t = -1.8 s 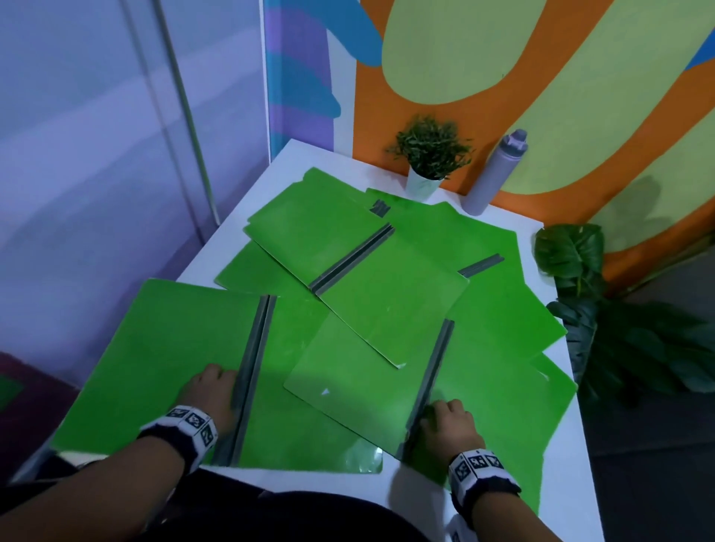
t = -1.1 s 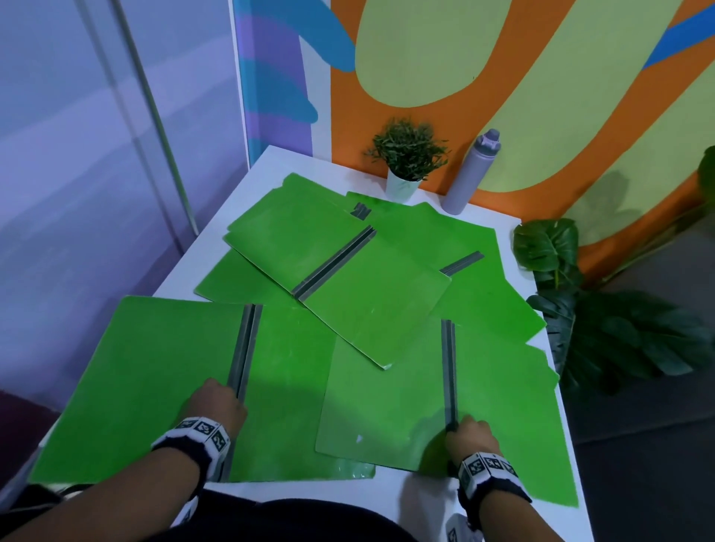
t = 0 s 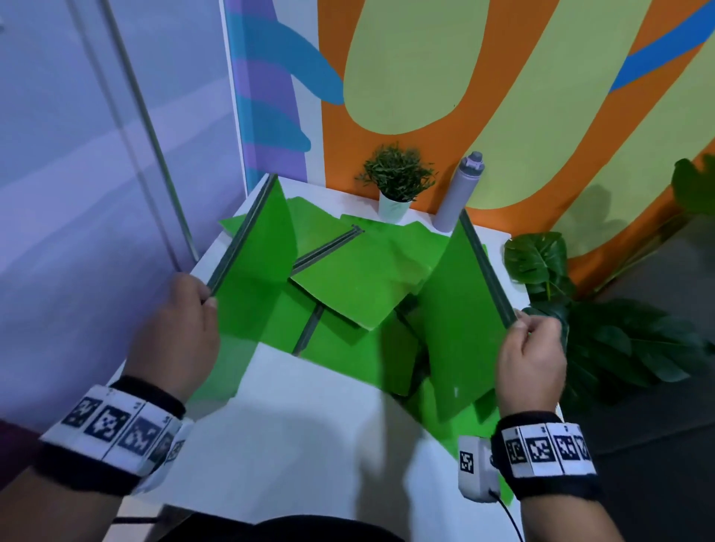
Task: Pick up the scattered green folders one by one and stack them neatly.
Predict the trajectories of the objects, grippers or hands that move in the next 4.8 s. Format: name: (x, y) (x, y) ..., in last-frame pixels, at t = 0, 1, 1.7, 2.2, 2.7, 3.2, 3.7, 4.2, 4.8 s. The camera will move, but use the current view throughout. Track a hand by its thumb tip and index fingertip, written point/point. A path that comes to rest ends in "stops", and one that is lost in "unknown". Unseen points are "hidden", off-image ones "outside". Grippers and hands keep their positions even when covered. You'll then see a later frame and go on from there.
green folder with grey spine: (246, 285) (253, 215) (260, 234) (340, 292) (415, 321) (404, 336) (468, 278) hidden hidden
green folder with grey spine: (464, 324) (302, 311) (305, 332) (337, 405) (399, 412) (395, 431) (425, 364) hidden hidden
green folder with grey spine: (333, 255) (333, 255) (333, 255) (333, 255) (299, 343) (288, 356) (325, 253) (361, 354) (312, 328)
green folder with grey spine: (422, 263) (434, 280) (430, 310) (443, 340) (480, 349) (480, 349) (480, 349) (480, 349) (444, 341)
left hand: (208, 296)/(201, 294) (258, 322)/(247, 299) (246, 332)/(241, 312) (277, 381)/(276, 354) (265, 414)/(269, 381) (258, 417)/(242, 427) (230, 294)/(232, 286) (297, 365)/(295, 370) (254, 370)/(247, 357)
right hand: (524, 319)/(520, 322) (397, 337)/(402, 315) (378, 381)/(372, 354) (397, 387)/(412, 375) (455, 407)/(475, 393) (453, 416)/(469, 408) (482, 386)/(492, 385) (423, 360)/(440, 346) (419, 406)/(409, 363)

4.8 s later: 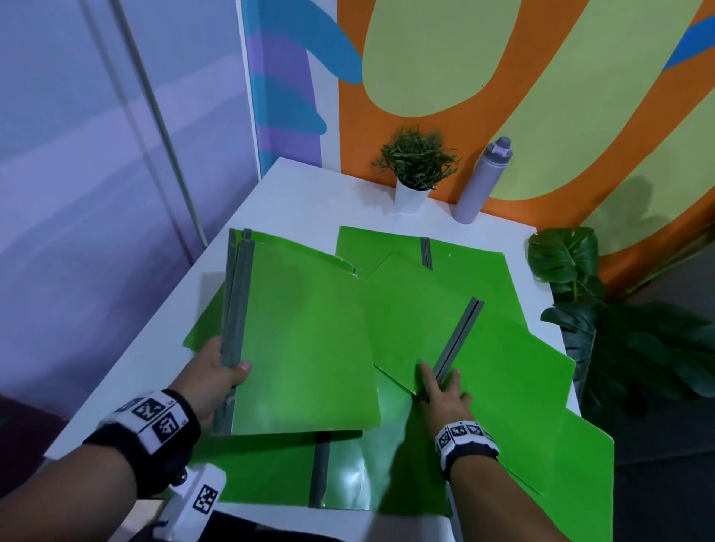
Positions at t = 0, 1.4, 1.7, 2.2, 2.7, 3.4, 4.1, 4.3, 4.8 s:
green folder with grey spine: (458, 341) (376, 358) (411, 377) (432, 371) (433, 375) (436, 352) (424, 367) (426, 366) (431, 359)
green folder with grey spine: (324, 458) (324, 458) (308, 412) (281, 384) (250, 374) (255, 306) (274, 324) (269, 326) (309, 279)
left hand: (254, 366)/(248, 351) (310, 372)/(300, 341) (308, 422)/(294, 391) (287, 424)/(261, 419) (251, 428)/(224, 398) (241, 297)/(228, 285) (235, 321)/(215, 280) (224, 315)/(211, 298) (251, 297)/(244, 288)
right hand: (428, 409)/(419, 362) (433, 372)/(463, 360) (470, 393)/(488, 382) (488, 399)/(510, 393) (488, 398)/(508, 389) (487, 392)/(509, 384) (474, 393)/(495, 387) (476, 393)/(497, 385) (462, 380)/(481, 373)

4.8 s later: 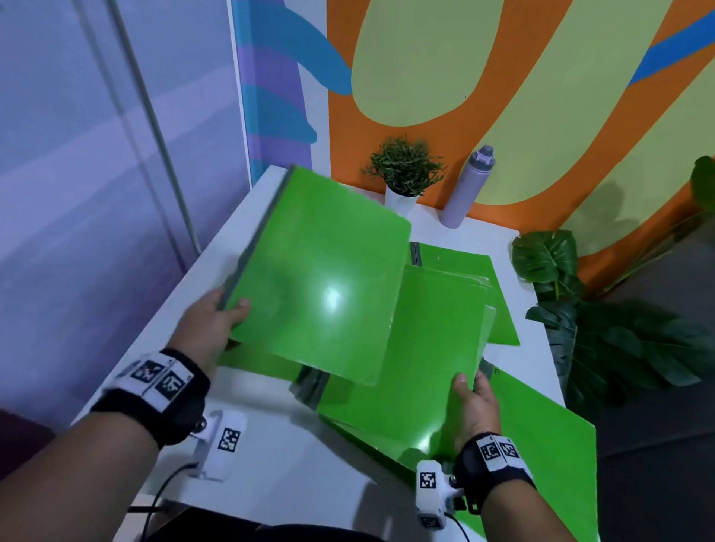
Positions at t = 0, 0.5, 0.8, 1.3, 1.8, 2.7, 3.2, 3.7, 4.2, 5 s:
green folder with grey spine: (322, 277) (363, 352) (332, 347) (335, 357) (338, 360) hidden hidden hidden hidden hidden
green folder with grey spine: (531, 436) (531, 436) (491, 421) (516, 401) (522, 351) (369, 347) (388, 351) (424, 361) (402, 368) (426, 397)
green folder with grey spine: (257, 360) (257, 360) (257, 360) (257, 360) (257, 360) (257, 360) (257, 360) (322, 325) (267, 352) (328, 313)
left hand: (253, 300)/(245, 292) (304, 372)/(283, 360) (283, 365)/(278, 354) (290, 380)/(281, 382) (287, 389)/(272, 388) (330, 383)/(272, 372) (313, 393)/(287, 342) (294, 396)/(290, 365) (253, 398)/(241, 397) (235, 315)/(245, 300)
right hand: (455, 375)/(473, 369) (416, 378)/(435, 358) (421, 460)/(443, 407) (503, 485)/(525, 473) (530, 392)/(531, 395) (355, 445)/(330, 438) (426, 379)/(445, 375) (469, 390)/(488, 390) (451, 392)/(470, 389) (449, 394)/(464, 394)

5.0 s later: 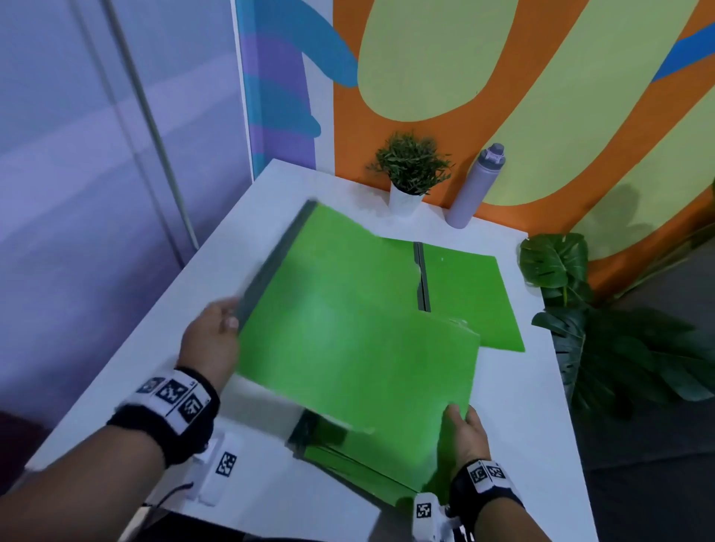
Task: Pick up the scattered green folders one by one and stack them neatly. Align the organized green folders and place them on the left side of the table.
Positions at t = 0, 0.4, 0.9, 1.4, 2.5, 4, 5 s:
green folder with grey spine: (324, 318) (356, 377) (296, 330) (292, 334) (300, 356) hidden hidden
green folder with grey spine: (425, 288) (425, 288) (411, 278) (416, 313) (413, 227) (319, 358) (338, 409)
left hand: (226, 318)/(238, 303) (269, 399)/(268, 385) (264, 343)/(245, 325) (263, 346)/(240, 331) (264, 376)/(247, 388) (274, 382)/(268, 353) (279, 282)/(283, 253)
right hand: (449, 404)/(465, 405) (408, 396)/(419, 372) (389, 331)/(397, 321) (447, 389)/(442, 380) (491, 264)/(490, 272) (392, 364)/(421, 337) (447, 321)/(458, 290)

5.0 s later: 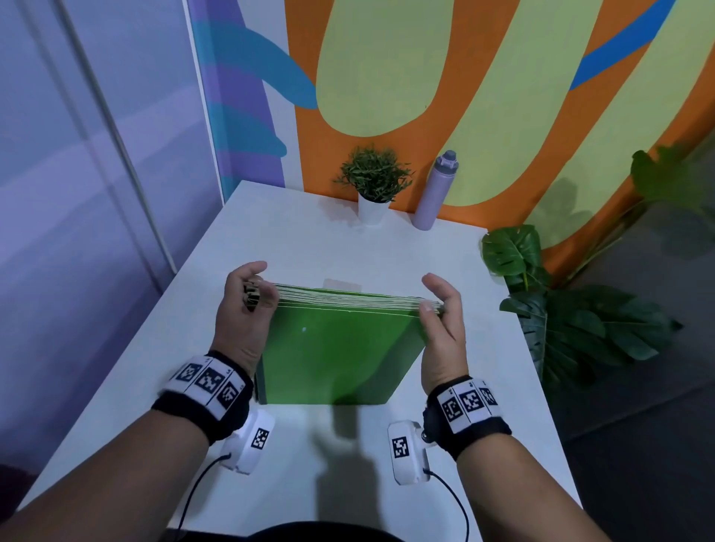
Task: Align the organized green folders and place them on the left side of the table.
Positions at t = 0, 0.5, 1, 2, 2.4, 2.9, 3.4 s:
green folder with grey spine: (337, 352) (337, 353) (336, 354) (335, 323) (350, 294) (266, 285) (269, 249)
left hand: (270, 283)/(268, 261) (296, 348)/(276, 305) (297, 347)/(279, 306) (299, 307)/(276, 297) (314, 350)/(299, 352) (252, 327)/(247, 320) (265, 279)/(259, 285)
right hand: (420, 305)/(426, 278) (400, 354)/(411, 306) (394, 359)/(402, 316) (399, 335)/(398, 322) (406, 314)/(418, 309) (386, 367)/(383, 362) (370, 365)/(366, 363)

